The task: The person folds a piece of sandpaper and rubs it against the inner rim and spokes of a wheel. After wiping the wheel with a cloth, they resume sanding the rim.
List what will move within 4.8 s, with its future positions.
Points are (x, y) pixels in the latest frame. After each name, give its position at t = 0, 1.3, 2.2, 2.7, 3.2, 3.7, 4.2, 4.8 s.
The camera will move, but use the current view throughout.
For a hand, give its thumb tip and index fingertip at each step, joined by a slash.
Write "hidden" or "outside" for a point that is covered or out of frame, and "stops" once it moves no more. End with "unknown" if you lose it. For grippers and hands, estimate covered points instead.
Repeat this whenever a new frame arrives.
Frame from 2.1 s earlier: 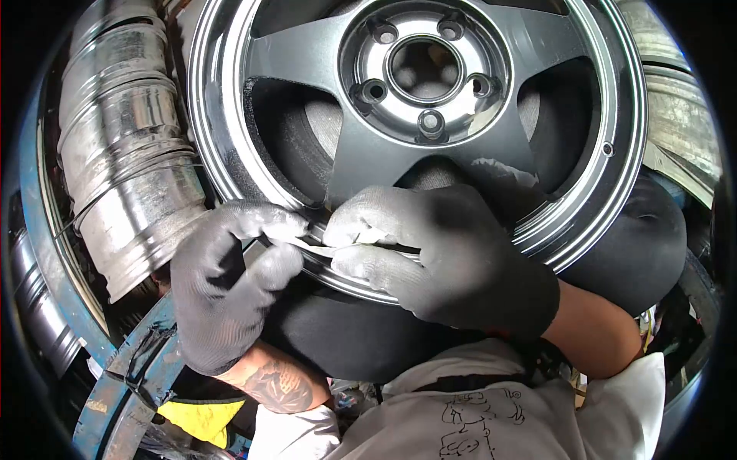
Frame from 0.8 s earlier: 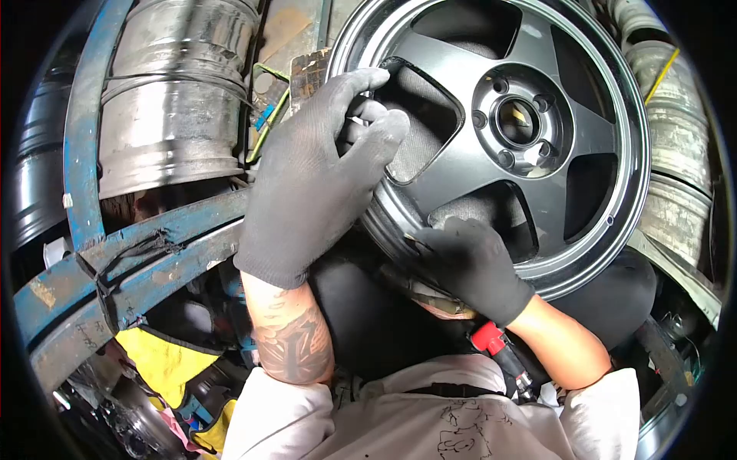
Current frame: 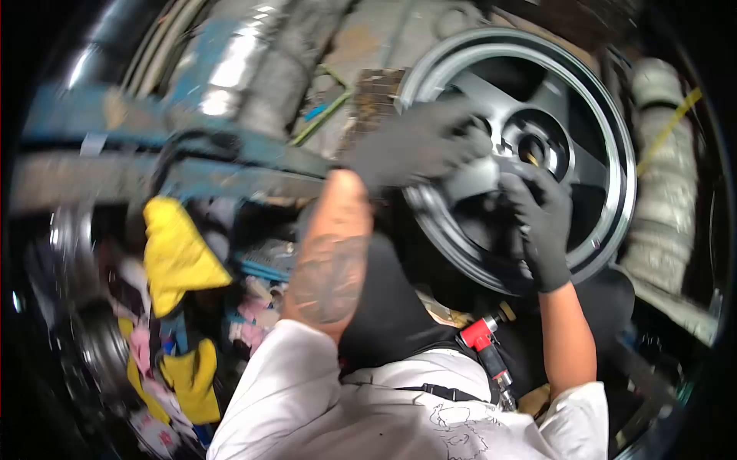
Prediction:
small grey piece of sandpaper: (504, 164) (288, 256) (548, 153) (516, 164) (492, 173) (493, 172) (495, 174) (493, 182)
left hand: (478, 155)/(504, 137) (284, 269)/(283, 262) (534, 134)/(533, 118) unknown
right hand: (507, 180)/(504, 171) (476, 360)/(484, 354) (541, 156)/(538, 161) unknown

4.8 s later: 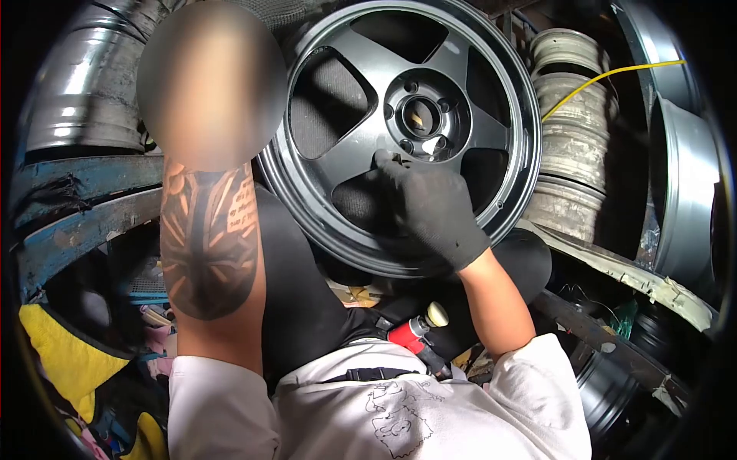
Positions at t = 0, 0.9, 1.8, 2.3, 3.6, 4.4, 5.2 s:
small grey piece of sandpaper: (382, 159) (449, 152) (329, 202) (321, 199) (312, 193) (425, 150) (333, 203)
left hand: outside (427, 136)/(422, 128) (396, 23)/(377, 20) (396, 30)/(380, 32) (431, 46)/(415, 46) (425, 128)/(415, 131) (401, 49)/(385, 43)
right hand: (400, 189)/(381, 153) (459, 147)/(440, 144) (350, 215)/(332, 201) (344, 216)/(322, 194) (333, 219)/(321, 199) (434, 136)/(414, 134) (360, 218)/(339, 206)

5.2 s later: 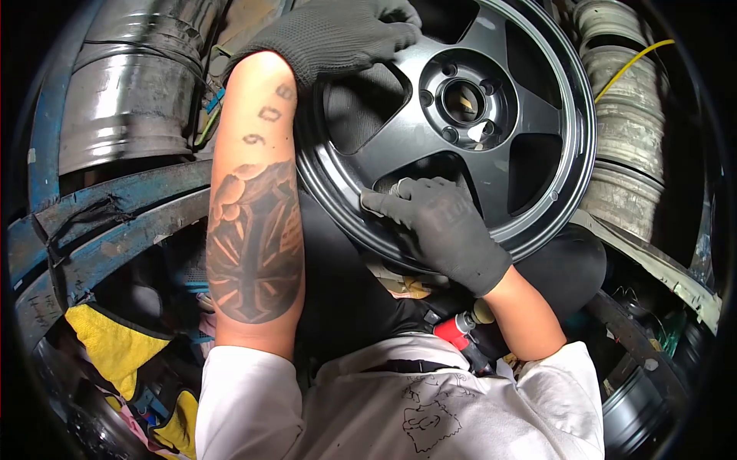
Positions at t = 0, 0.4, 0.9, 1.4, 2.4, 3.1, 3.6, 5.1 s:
small grey piece of sandpaper: (368, 200) (350, 187) (346, 190) (361, 191) (402, 192) (386, 192) (367, 199) (372, 208)
left hand: (414, 33)/(401, 27) (431, 41)/(411, 39) (429, 35)/(412, 35) (388, 9)/(380, 11) (413, 16)/(411, 22) (406, 18)/(400, 17) (415, 25)/(406, 21) (441, 50)/(433, 42)
right hand: (397, 215)/(374, 203) (379, 208)/(357, 193) (372, 207)/(360, 198) (383, 241)/(375, 214) (408, 198)/(389, 197) (397, 211)/(387, 204) (384, 215)/(383, 215) (390, 223)/(381, 222)

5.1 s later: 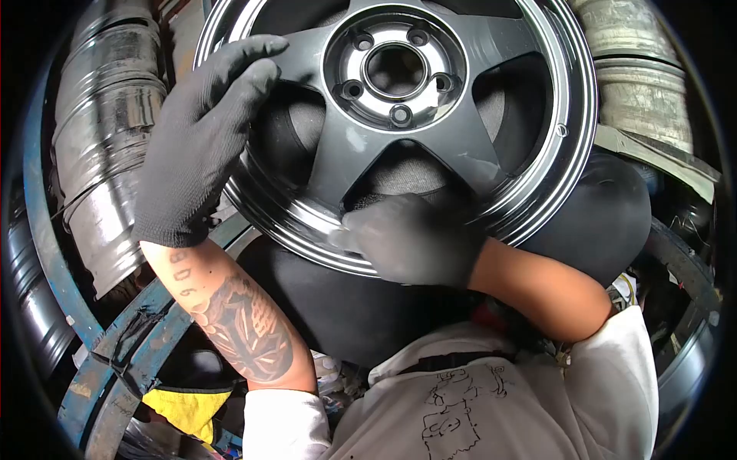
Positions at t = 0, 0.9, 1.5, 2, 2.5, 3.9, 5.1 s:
small grey piece of sandpaper: (340, 237) (337, 185) (342, 236) (349, 240) (348, 240) (346, 233) (329, 230)
left hand: (272, 66)/(281, 50) (309, 163)/(329, 112) (234, 110)/(238, 86) (245, 120)/(246, 91) (245, 116)/(248, 89) (224, 143)/(226, 109) (238, 136)/(239, 109)
right hand: (362, 246)/(356, 246) (327, 191)/(321, 188) (363, 242)/(363, 235) (371, 249)/(356, 241) (369, 247)/(358, 244) (361, 247)/(344, 239) (358, 242)/(347, 241)

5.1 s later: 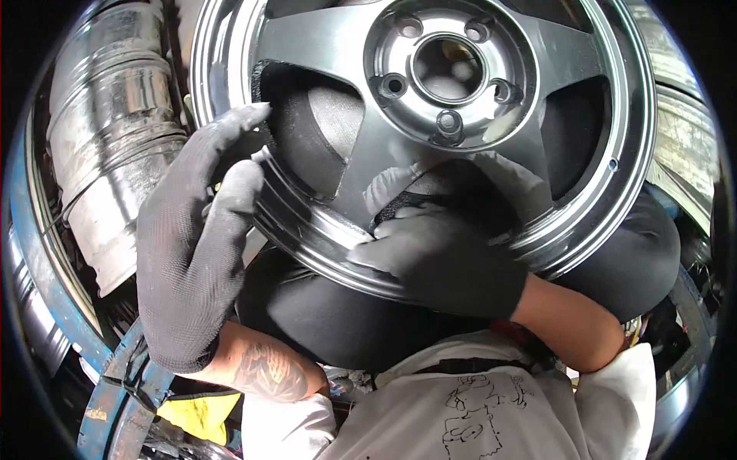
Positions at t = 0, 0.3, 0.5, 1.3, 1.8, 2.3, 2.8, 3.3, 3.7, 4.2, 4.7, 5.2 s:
small grey piece of sandpaper: (358, 252) (353, 253) (361, 258) (377, 240) (390, 234) (375, 251) (372, 255) (372, 255) (385, 255) (372, 240) (372, 259) (376, 255)
left hand: (253, 170)/(251, 115) (256, 175)/(254, 128) (251, 182)/(259, 134) (340, 260)/(326, 257) (297, 191)/(299, 173) (282, 186)/(279, 146) (288, 193)/(287, 146) (291, 193)/(290, 139) (280, 187)/(280, 143) (251, 181)/(264, 144) (256, 178)/(264, 136) (205, 173)/(211, 138)
right hand: (391, 268)/(379, 265) (387, 268)/(365, 265) (389, 270)/(361, 267) (397, 215)/(382, 197) (396, 273)/(381, 249) (388, 268)/(391, 263) (399, 270)/(389, 269) (404, 272)/(393, 269) (400, 264)/(387, 248) (385, 267)/(382, 248) (397, 267)/(389, 259) (393, 272)/(385, 257)

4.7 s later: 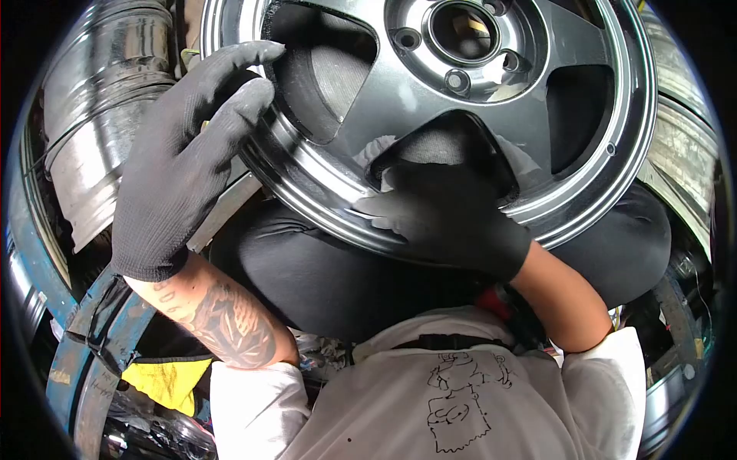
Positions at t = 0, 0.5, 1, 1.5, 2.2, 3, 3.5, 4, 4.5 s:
small grey piece of sandpaper: (365, 207) (369, 204) (381, 158) (372, 211) (364, 178) (362, 207) (350, 200) (360, 207) (364, 213)
left hand: (264, 86)/(275, 56) (206, 87)/(217, 59) (191, 72)/(201, 42) (212, 77)/(219, 50) (241, 60)/(247, 33) (217, 78)/(233, 51) (226, 76)/(244, 46) (256, 67)/(271, 33) (264, 47)/(276, 22)
right hand: (391, 217)/(382, 209) (386, 222)/(378, 208) (406, 178)/(390, 161) (402, 222)/(399, 223) (386, 207)/(371, 193) (387, 215)/(385, 205) (366, 219)/(373, 216) (375, 220)/(385, 224) (376, 219)/(379, 215)

